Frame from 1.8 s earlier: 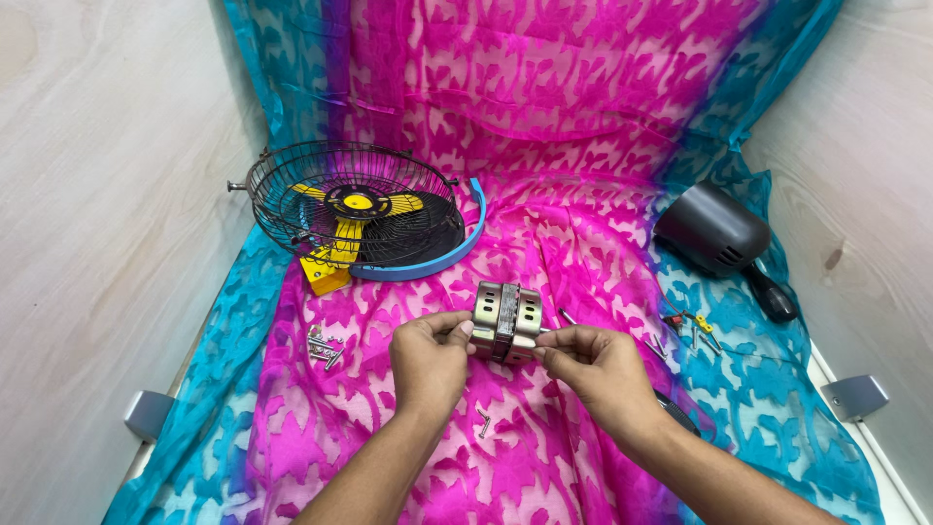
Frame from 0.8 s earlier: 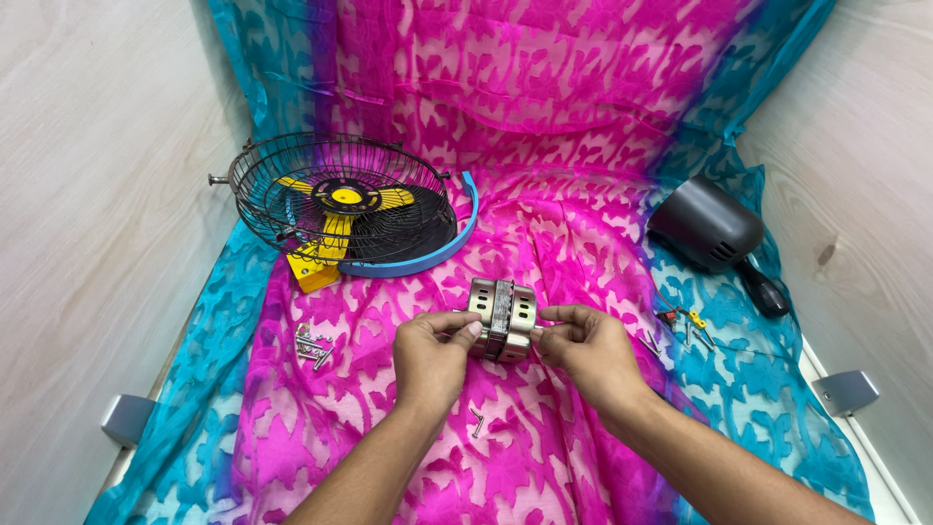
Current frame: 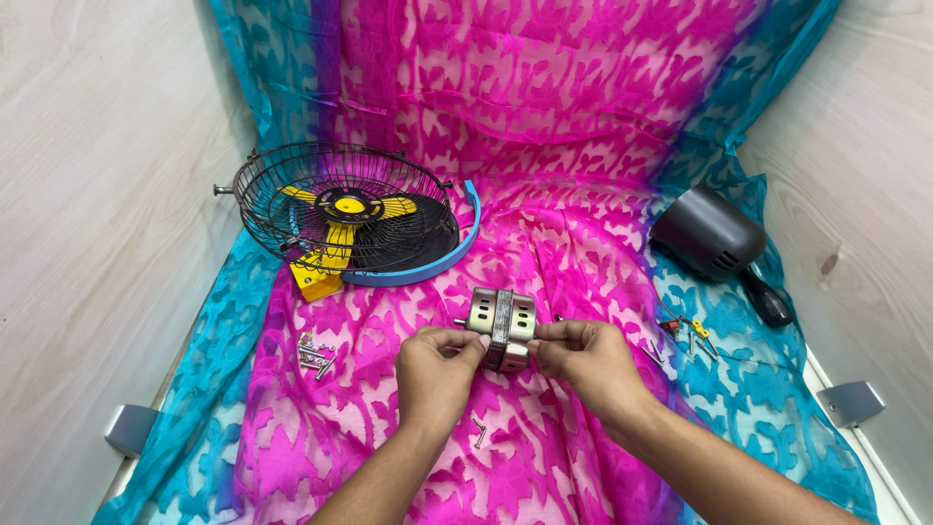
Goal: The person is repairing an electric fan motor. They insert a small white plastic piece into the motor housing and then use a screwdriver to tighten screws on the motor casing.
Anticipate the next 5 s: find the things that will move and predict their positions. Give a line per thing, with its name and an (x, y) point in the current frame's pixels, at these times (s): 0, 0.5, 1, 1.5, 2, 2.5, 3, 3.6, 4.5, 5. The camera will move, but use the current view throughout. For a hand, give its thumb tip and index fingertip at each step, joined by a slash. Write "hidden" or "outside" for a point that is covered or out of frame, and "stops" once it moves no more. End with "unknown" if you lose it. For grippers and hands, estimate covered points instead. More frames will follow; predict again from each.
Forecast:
left hand: (481, 341)/(475, 342) (503, 354)/(483, 348) (511, 350)/(487, 347) (508, 359)/(486, 350) stops
right hand: (535, 347)/(528, 341) (532, 354)/(532, 337) (531, 351)/(533, 345) (523, 354)/(524, 342) (523, 353)/(530, 339) (526, 350)/(527, 338) (525, 351)/(528, 340) (526, 350)/(529, 341) (523, 347)/(525, 340) (520, 332)/(530, 326)

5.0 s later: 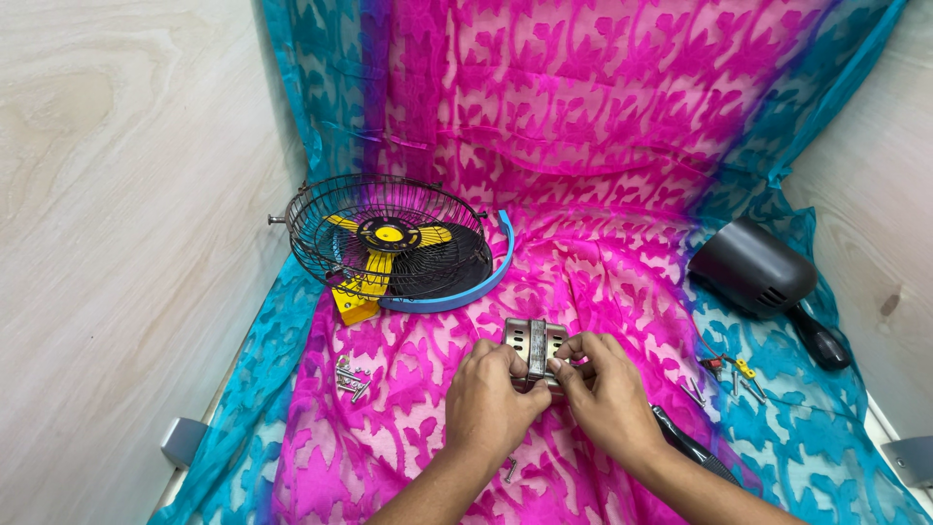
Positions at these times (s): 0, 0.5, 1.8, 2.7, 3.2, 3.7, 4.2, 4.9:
right hand: (555, 364)/(565, 358) (562, 367)/(565, 356) (549, 373)/(559, 346) (557, 383)/(565, 355) (562, 379)/(565, 352) (566, 365)/(569, 356) (559, 380)/(569, 356) (566, 361)/(572, 351)

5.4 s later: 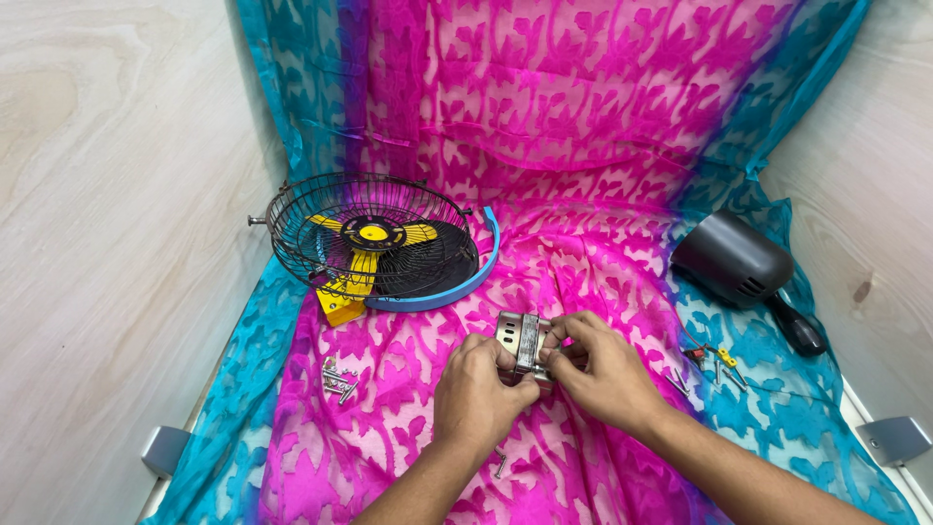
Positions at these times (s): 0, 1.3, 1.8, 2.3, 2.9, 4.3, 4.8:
metal fan motor: (526, 346) (532, 353) (521, 385) (524, 382) (528, 388) (561, 403) (561, 403)
left hand: (531, 383)/(506, 373) (514, 338)/(497, 332) (506, 386)/(500, 349) (508, 397)/(509, 341) (504, 385)/(491, 341) (651, 404)/(639, 387) (655, 393)/(647, 375)
right hand: (549, 356)/(554, 348) (542, 404)/(555, 323) (531, 419)/(548, 352) (528, 424)/(543, 335) (538, 426)/(538, 345) (680, 376)/(681, 364) (655, 374)/(644, 369)

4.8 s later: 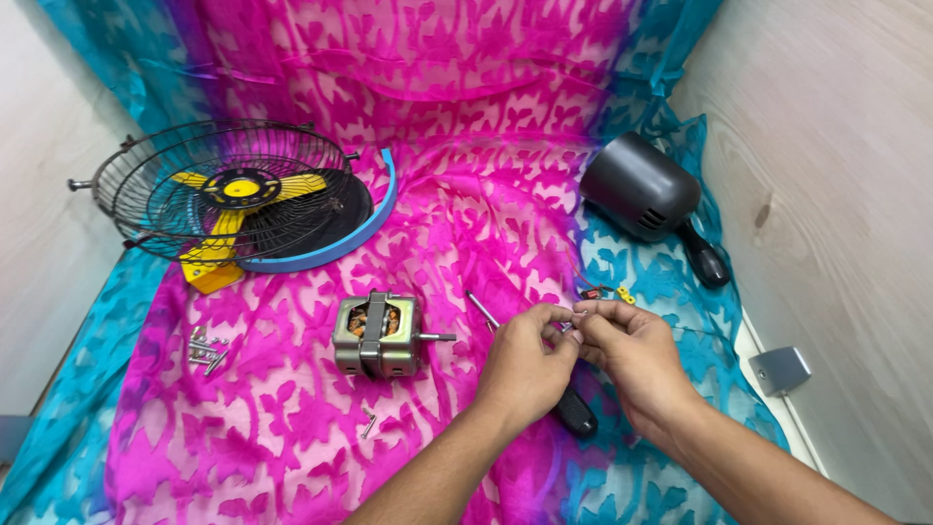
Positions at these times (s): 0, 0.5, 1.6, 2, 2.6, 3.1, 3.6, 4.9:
thin silver bolt: (563, 327) (536, 312) hidden hidden hidden hidden hidden (467, 303)
left hand: (576, 337)/(573, 318) (528, 298)/(515, 324) (462, 283)/(457, 332) (458, 281)/(454, 321) (460, 280)/(452, 319) (467, 283)/(456, 310) (468, 284)/(458, 303) (457, 277)/(448, 321)
right hand: (585, 317)/(577, 313) (557, 312)/(552, 313) (495, 291)/(482, 291) (496, 298)/(485, 299) (497, 301)/(482, 297) (499, 299)/(482, 296) (500, 292)/(489, 295) (488, 299)/(473, 301)

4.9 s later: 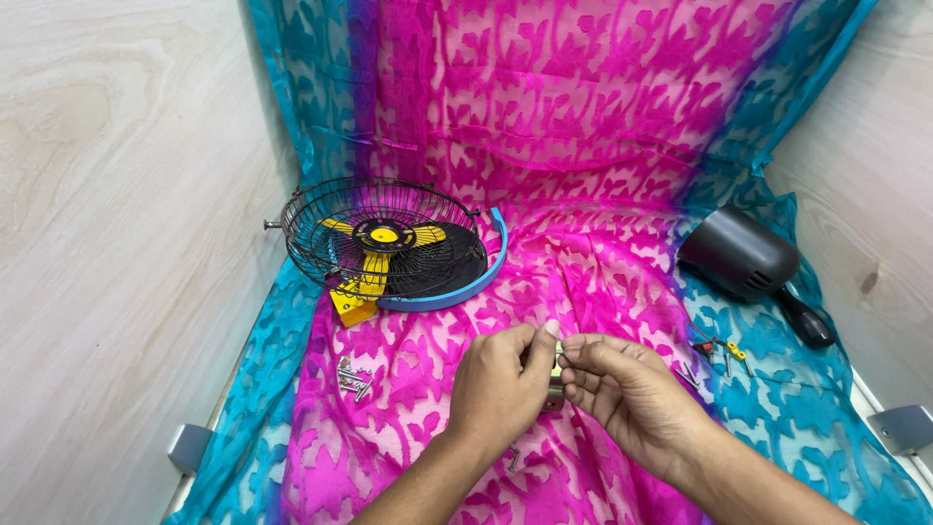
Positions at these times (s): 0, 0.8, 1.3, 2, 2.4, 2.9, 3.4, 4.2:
metal fan motor: (554, 382) (554, 382) (554, 382) (529, 379) stops
left hand: (552, 327)/(540, 369) (553, 337)/(538, 368) (531, 360)/(542, 355) (499, 370)/(506, 368) (498, 376)/(503, 372) (494, 377)/(497, 368) (491, 378)/(496, 371) (510, 397)/(511, 386)
right hand: (578, 347)/(560, 349) (578, 349)/(561, 348) (572, 349)/(555, 349) (558, 353)/(547, 356) (559, 359)/(550, 359) (563, 366)/(553, 367) (573, 365)/(562, 367) (572, 373)/(564, 369)

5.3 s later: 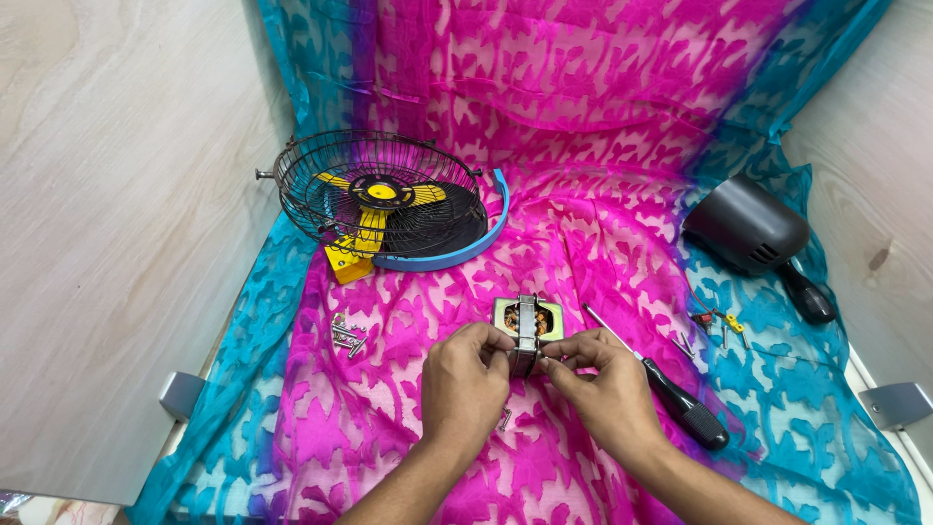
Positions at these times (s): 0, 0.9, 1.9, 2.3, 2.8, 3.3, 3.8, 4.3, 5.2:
left hand: (497, 355)/(507, 349) (536, 352)/(517, 340) (532, 355)/(523, 332) (539, 357)/(524, 337) (533, 357)/(524, 338) stops
right hand: (549, 367)/(547, 356) (547, 366)/(546, 354) (550, 362)/(551, 348) (551, 359)/(548, 346) (552, 360)/(548, 347) (546, 361)/(550, 344) (548, 349)/(549, 340) (541, 337)/(544, 329) (546, 351)/(541, 327)

